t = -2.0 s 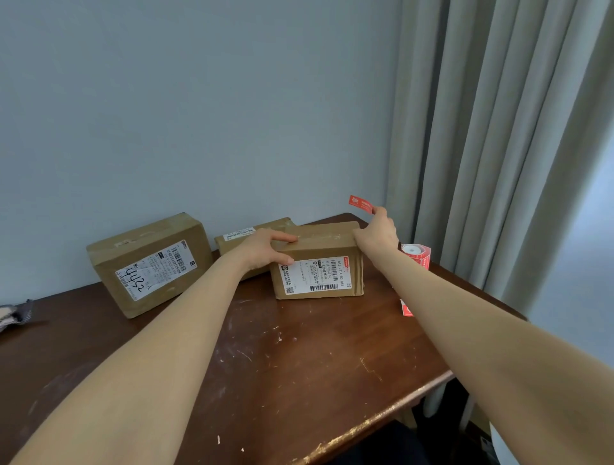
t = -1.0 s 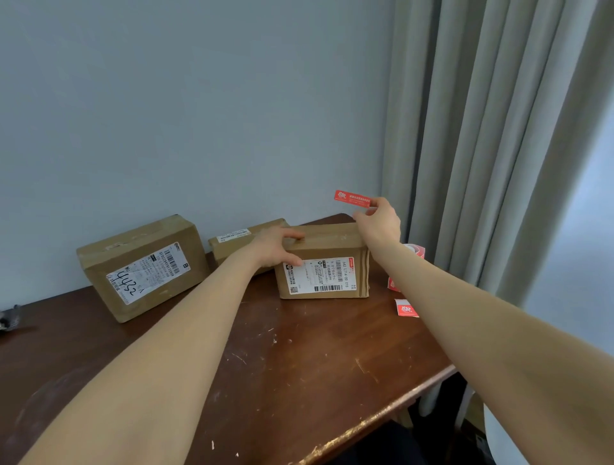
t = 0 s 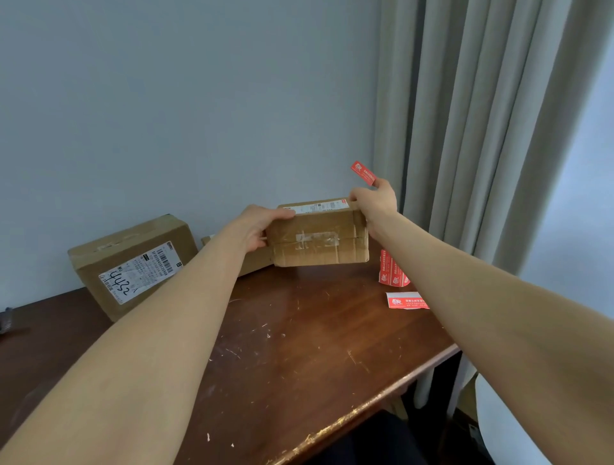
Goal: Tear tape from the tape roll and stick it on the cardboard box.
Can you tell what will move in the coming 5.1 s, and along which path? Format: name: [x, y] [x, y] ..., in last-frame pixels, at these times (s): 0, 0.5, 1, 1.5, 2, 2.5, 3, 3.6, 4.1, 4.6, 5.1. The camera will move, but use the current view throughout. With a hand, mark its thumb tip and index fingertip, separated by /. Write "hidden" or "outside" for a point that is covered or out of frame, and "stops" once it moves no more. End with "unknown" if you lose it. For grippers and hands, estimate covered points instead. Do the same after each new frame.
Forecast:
cardboard box with red-marked shipping label: [319, 234] [319, 244] [323, 258] stops
red tape strip: [365, 174] [371, 197] [369, 205] [345, 203] [329, 206] [318, 208] [323, 203] [312, 197] [310, 206] [314, 204] [318, 223]
left hand: [297, 216]/[287, 217] [284, 237]/[277, 220] [287, 243]/[283, 234] [291, 238]/[283, 225] [282, 221]/[280, 214] [300, 201]/[294, 205] [308, 193]/[305, 196] [292, 190]/[288, 191] [293, 202]/[289, 209] [296, 200]/[293, 205] [305, 219]/[287, 221]
right hand: [352, 198]/[371, 181] [358, 203]/[376, 204] [364, 219]/[380, 208] [357, 204]/[358, 206] [345, 201]/[348, 208] [334, 202]/[337, 209] [335, 202]/[341, 210] [331, 190]/[342, 201] [345, 202]/[351, 209] [328, 200]/[337, 208] [336, 219]/[345, 221]

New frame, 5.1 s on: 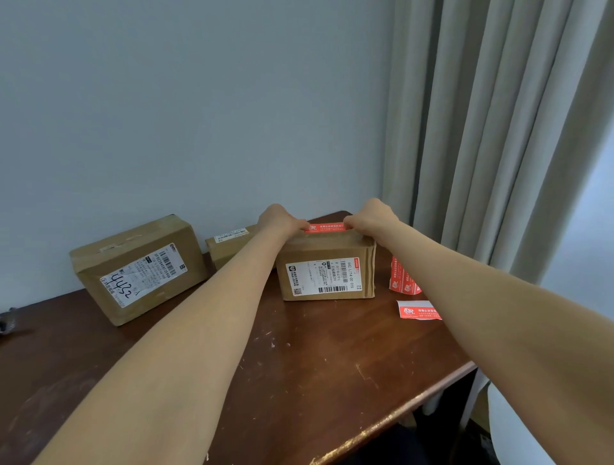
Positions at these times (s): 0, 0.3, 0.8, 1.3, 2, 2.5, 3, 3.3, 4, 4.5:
left hand: [312, 222]/[293, 224] [311, 226]/[292, 226] [309, 230]/[293, 230] [309, 233]/[294, 232] [310, 233]/[295, 232] [327, 228]/[285, 224] [299, 225]/[314, 216] [315, 237]/[322, 232] [305, 239]/[301, 229] [300, 236]/[305, 231]
right hand: [345, 222]/[354, 225] [345, 226]/[353, 230] [346, 228]/[352, 231] [347, 229]/[352, 230] [350, 234]/[355, 232] [321, 230]/[347, 231] [347, 219]/[334, 224] [334, 233]/[334, 233] [349, 228]/[346, 230] [352, 229]/[346, 235]

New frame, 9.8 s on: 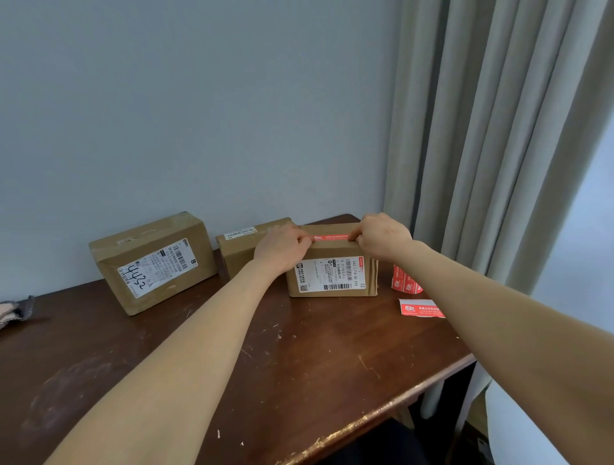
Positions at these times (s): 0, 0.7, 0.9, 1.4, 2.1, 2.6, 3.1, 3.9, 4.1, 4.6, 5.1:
cardboard box with red-marked shipping label: [332, 261] [332, 261] [332, 261] [332, 261] [332, 261] [332, 261] [332, 261] [338, 262] [338, 261] [336, 255] [325, 237]
left hand: [304, 232]/[312, 237] [306, 230]/[314, 233] [306, 229]/[314, 229] [308, 233]/[314, 235] [309, 234]/[315, 232] [308, 235]/[312, 241] [312, 236]/[313, 230] [319, 244]/[318, 233] [315, 237]/[295, 218] [306, 242]/[295, 248] [295, 212]/[282, 213]
right hand: [357, 233]/[347, 236] [357, 231]/[349, 230] [356, 230]/[348, 227] [358, 232]/[349, 233] [353, 234]/[350, 236] [356, 235]/[347, 236] [363, 228]/[352, 226] [345, 235]/[344, 236] [362, 225]/[371, 215] [364, 242]/[379, 222] [344, 235]/[362, 211]

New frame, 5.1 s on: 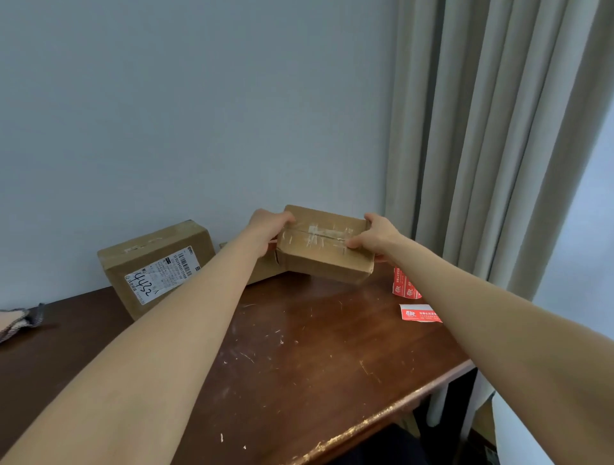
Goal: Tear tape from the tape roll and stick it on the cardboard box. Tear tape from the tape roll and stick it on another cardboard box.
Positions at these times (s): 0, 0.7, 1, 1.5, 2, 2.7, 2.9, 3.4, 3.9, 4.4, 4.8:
cardboard box with red-marked shipping label: [325, 244] [327, 260] [327, 264] stops
red tape strip: [420, 315] [420, 315] [420, 315] [420, 315] [420, 315] [419, 321] [421, 321] [419, 321] [410, 323] [398, 314] [396, 313]
white tape backing paper: [416, 307] [416, 307] [416, 307] [416, 307] [416, 307] [412, 312] [415, 312] [412, 311] [423, 325] [404, 320] [395, 316]
left hand: [296, 219]/[284, 220] [290, 232]/[283, 238] [295, 239]/[288, 240] [362, 209]/[359, 232] [414, 283]/[403, 277] [407, 309]/[393, 293] [410, 316]/[398, 298] [412, 312]/[398, 303] [411, 307]/[413, 291] stops
right hand: [343, 242]/[362, 217] [361, 236]/[359, 229] [365, 239]/[361, 241] [403, 234]/[407, 239] [422, 279]/[437, 276] [422, 322]/[422, 310] [423, 323]/[421, 306] [422, 324]/[424, 313] [421, 308]/[424, 309] [425, 309]/[421, 308] [418, 314]/[415, 310]

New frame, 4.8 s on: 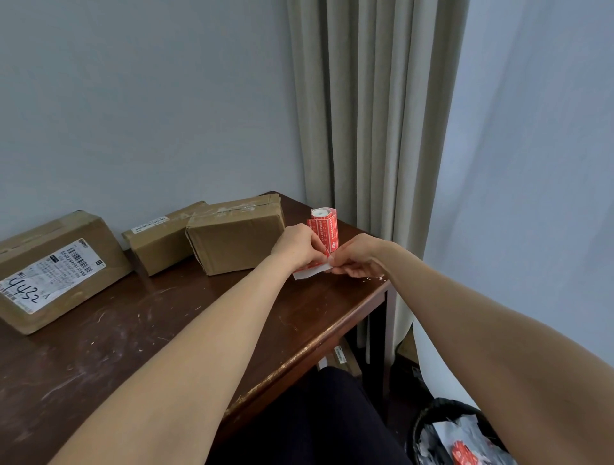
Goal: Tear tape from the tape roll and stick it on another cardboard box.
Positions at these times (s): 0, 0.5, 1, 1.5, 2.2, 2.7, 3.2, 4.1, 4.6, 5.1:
red tape strip: [311, 268] [310, 271] [310, 270] [309, 269] [312, 267] [310, 267] [315, 242] [298, 171] [298, 165] [305, 151]
white tape backing paper: [313, 271] [317, 275] [318, 274] [315, 274] [317, 271] [313, 270] [331, 260] [324, 268] stops
left hand: [326, 256]/[325, 249] [329, 261]/[326, 253] [329, 259]/[325, 251] [330, 258]/[324, 251] [329, 248]/[324, 246] [327, 246]/[321, 247] [308, 221]/[305, 228] [294, 166]/[292, 172] [290, 177]/[292, 174] [291, 167]/[288, 171]
right hand: [329, 264]/[327, 262] [334, 263]/[330, 262] [328, 262]/[328, 261] [328, 265]/[327, 261] [331, 261]/[329, 257] [324, 256]/[328, 257] [343, 268]/[346, 269] [314, 184]/[312, 203] [299, 179]/[302, 188] [296, 173]/[296, 175]

